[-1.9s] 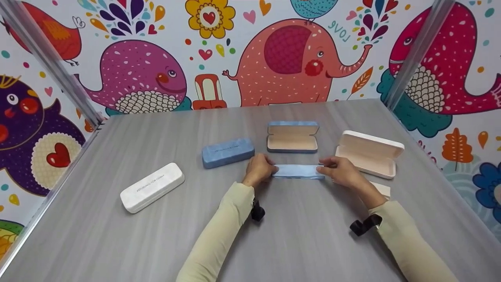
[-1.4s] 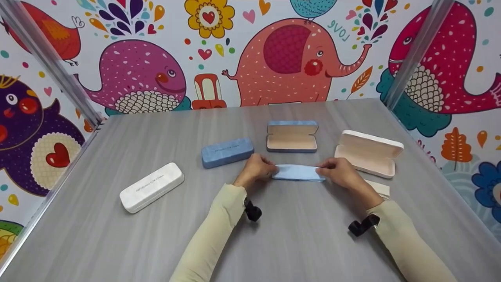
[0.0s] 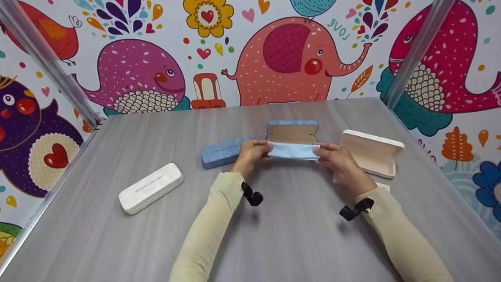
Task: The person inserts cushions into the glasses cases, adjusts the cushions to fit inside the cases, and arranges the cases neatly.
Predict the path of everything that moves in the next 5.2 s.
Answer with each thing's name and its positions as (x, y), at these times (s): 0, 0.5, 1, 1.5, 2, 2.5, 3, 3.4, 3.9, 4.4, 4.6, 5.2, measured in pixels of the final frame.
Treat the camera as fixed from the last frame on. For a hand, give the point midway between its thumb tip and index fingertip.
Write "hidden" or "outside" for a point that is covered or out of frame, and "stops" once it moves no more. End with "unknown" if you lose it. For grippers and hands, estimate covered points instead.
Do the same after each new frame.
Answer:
light blue folded cloth: (294, 151) (293, 143) (292, 139) (293, 140) stops
left hand: (271, 149) (271, 141) (270, 137) (272, 138) (273, 138) (270, 140) (264, 136) (269, 129) (275, 130) stops
right hand: (312, 152) (313, 143) (313, 138) (313, 140) (312, 141) (313, 142) (318, 139) (320, 125) (318, 125) (313, 129) (316, 128) (314, 132)

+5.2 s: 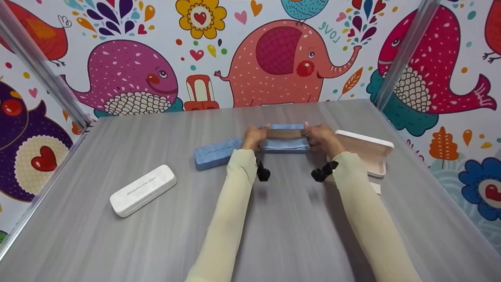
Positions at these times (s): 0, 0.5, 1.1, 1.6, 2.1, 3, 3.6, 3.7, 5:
left hand: (266, 133) (265, 134) (266, 138) (266, 141) (265, 142) (265, 145) (266, 150) (266, 147) (289, 155)
right hand: (306, 133) (306, 133) (306, 138) (307, 140) (307, 143) (306, 146) (307, 145) (306, 145) (329, 156)

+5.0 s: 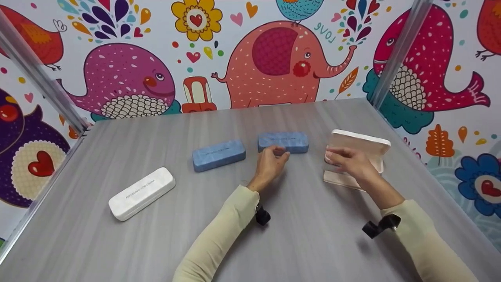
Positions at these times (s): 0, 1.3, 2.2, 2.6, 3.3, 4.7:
cream folded cloth: (343, 180) (349, 181) (350, 182) (350, 182) (349, 181) (352, 160)
left hand: (287, 155) (322, 174) (327, 176) (326, 177) (324, 175) (330, 154)
right hand: (327, 155) (369, 182) (372, 185) (370, 187) (370, 191) (374, 164)

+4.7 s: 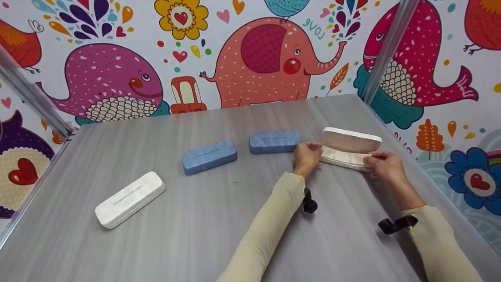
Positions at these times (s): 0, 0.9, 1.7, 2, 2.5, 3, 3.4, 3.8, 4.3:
left hand: (322, 152) (323, 151) (317, 137) (323, 136) (329, 139) (329, 140) (326, 140) (327, 143) (328, 144)
right hand: (366, 161) (366, 160) (389, 147) (384, 142) (380, 145) (377, 145) (377, 148) stops

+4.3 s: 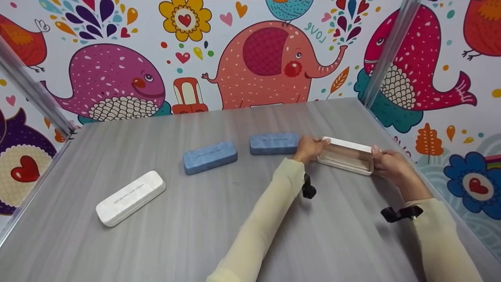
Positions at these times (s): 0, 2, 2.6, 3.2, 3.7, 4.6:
left hand: (327, 146) (323, 150) (322, 152) (322, 153) (321, 155) (314, 152)

